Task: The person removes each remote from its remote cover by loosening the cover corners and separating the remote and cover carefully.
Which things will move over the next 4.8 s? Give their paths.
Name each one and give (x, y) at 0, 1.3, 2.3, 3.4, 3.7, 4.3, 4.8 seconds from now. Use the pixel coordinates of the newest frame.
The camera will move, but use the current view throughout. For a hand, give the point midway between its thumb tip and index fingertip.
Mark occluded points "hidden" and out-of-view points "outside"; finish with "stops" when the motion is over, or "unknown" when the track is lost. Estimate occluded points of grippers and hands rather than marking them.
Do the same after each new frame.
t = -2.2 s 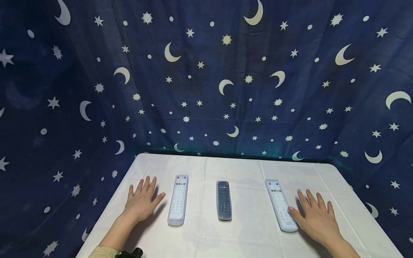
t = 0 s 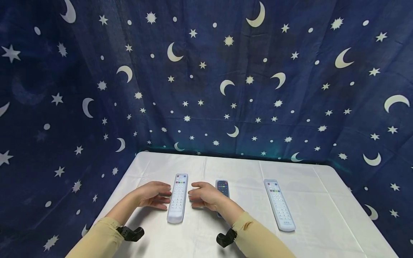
white remote control: (177, 198) (181, 192) (184, 183) (191, 193) (192, 194) (192, 191) (189, 189)
translucent silicone remote cover: (177, 199) (181, 194) (184, 184) (191, 194) (192, 195) (192, 193) (189, 190)
left hand: (170, 191) (177, 191) (180, 183) (184, 190) (180, 181) (187, 186) (186, 182)
right hand: (191, 191) (190, 188) (194, 186) (198, 188) (199, 189) (197, 188) (195, 184)

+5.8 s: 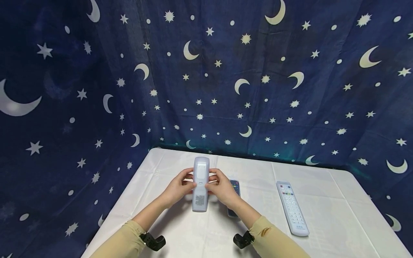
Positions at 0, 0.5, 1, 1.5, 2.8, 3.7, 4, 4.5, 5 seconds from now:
left hand: (197, 177) (195, 165) (196, 165) (197, 166) (197, 168) (196, 168) (196, 169) (196, 171) (195, 174)
right hand: (207, 179) (207, 179) (208, 173) (209, 167) (210, 168) (210, 169) (209, 169) (209, 170) (209, 175)

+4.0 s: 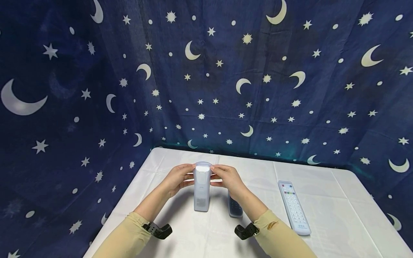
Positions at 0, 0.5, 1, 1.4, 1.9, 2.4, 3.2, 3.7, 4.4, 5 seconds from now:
left hand: (197, 168) (198, 170) (197, 173) (199, 177) (203, 177) (203, 178) (201, 174) (200, 171) (199, 179) (204, 178)
right hand: (211, 169) (211, 169) (210, 174) (214, 172) (214, 171) (218, 160) (209, 169) (208, 170) (212, 169) (214, 167)

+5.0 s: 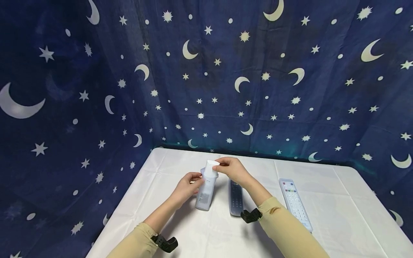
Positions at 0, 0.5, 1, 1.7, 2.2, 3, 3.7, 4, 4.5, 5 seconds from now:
translucent silicone remote cover: (206, 190) (207, 192) (209, 195) (210, 198) (207, 200) (203, 196) (203, 199) (204, 199) (205, 202) (207, 203)
left hand: (204, 178) (208, 177) (217, 179) (216, 189) (214, 188) (203, 175) (200, 188) (200, 186) (210, 186) (214, 189)

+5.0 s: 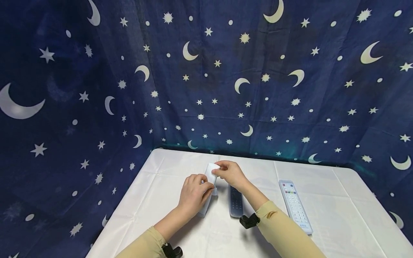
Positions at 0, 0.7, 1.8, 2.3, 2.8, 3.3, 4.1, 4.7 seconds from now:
white remote control: (210, 182) (208, 186) (206, 189) (206, 190) (207, 190) (209, 184) (213, 182) (215, 182)
translucent silicone remote cover: (206, 204) (207, 206) (202, 203) (202, 204) (202, 203) (205, 198) (211, 196) (212, 198)
left hand: (214, 190) (211, 201) (200, 188) (196, 197) (196, 200) (203, 198) (210, 198) (209, 203)
right hand: (214, 169) (215, 169) (213, 170) (216, 170) (216, 170) (217, 164) (220, 163) (221, 162)

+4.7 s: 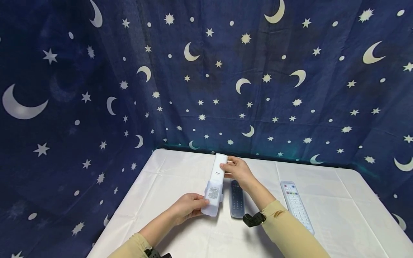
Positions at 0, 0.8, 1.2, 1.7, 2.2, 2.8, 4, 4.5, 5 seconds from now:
translucent silicone remote cover: (212, 199) (209, 199) (207, 200) (205, 200) (205, 200) (205, 202) stops

